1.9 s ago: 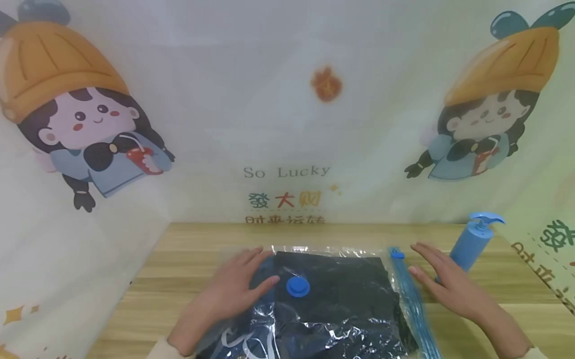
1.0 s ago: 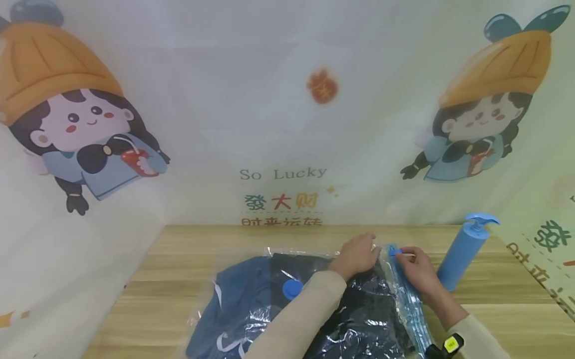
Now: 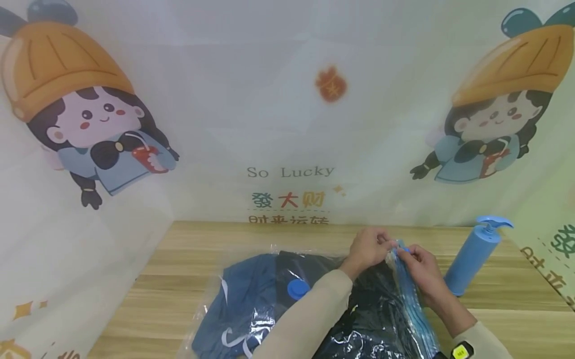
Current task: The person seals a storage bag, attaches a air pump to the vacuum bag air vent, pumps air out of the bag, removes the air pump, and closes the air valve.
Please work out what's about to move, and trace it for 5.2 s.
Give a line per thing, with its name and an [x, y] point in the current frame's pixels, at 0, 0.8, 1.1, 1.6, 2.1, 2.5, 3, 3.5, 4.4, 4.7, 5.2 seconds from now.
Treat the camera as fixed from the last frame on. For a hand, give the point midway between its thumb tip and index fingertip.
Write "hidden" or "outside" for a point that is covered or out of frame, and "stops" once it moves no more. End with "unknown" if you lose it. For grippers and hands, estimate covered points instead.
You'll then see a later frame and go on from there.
left hand: [380, 240] [381, 242] [384, 245] [382, 239] [383, 243] [380, 247] [381, 243] [382, 242] [378, 239] [377, 238] [365, 233]
right hand: [385, 248] [384, 252] [384, 253] [384, 257] [387, 265] [382, 265] [384, 271] [385, 276] [388, 283] stops

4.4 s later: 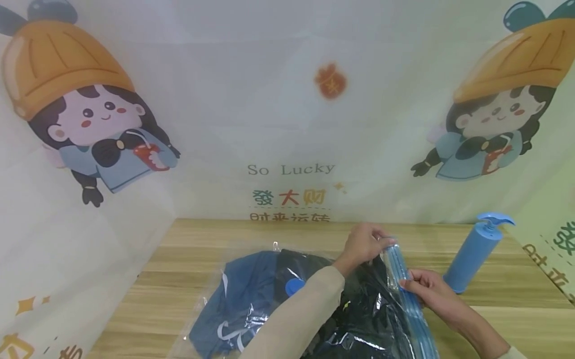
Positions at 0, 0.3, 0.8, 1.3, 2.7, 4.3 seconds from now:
left hand: [378, 236] [377, 235] [365, 230] [361, 228] [364, 230] [365, 231]
right hand: [388, 280] [388, 281] [385, 281] [382, 286] [389, 306] [397, 335]

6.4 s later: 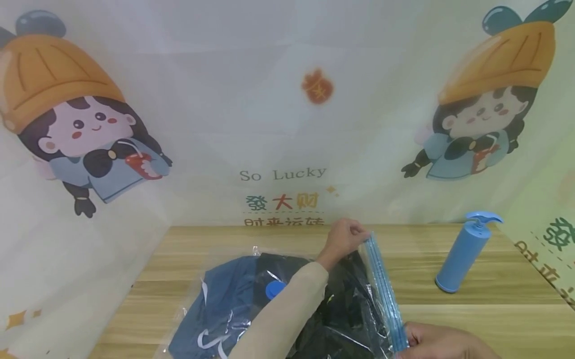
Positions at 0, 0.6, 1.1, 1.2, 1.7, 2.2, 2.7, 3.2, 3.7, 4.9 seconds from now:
left hand: [355, 231] [353, 242] [295, 272] [283, 278] [277, 283] [277, 282] [277, 282] [275, 281] [274, 282] [263, 289]
right hand: [382, 345] [384, 296] [383, 288] [383, 286] [366, 278] [293, 280] [272, 277] stops

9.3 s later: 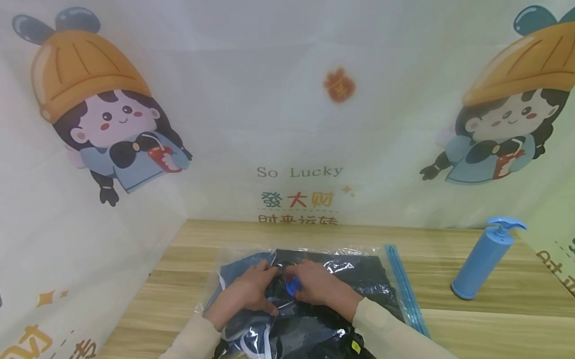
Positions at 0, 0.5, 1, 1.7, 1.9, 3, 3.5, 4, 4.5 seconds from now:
right hand: [286, 281] [287, 281] [290, 282] [281, 270] [283, 268] [284, 278] [284, 280] [289, 285] [277, 271]

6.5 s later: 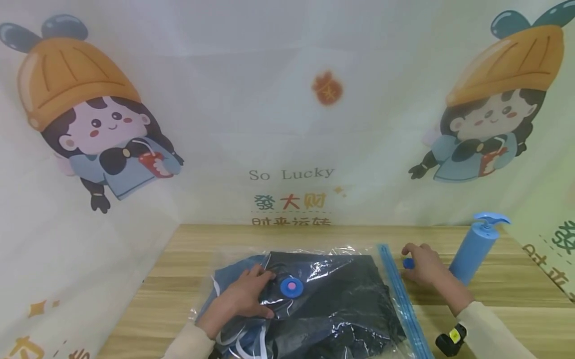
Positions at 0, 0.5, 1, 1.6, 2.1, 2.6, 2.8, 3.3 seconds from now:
blue hand air pump: [473, 252] [473, 252] [472, 254] [427, 230] [310, 244] [294, 257] stops
right hand: [387, 257] [414, 289] [452, 247] [407, 216] [298, 229] [280, 238] stops

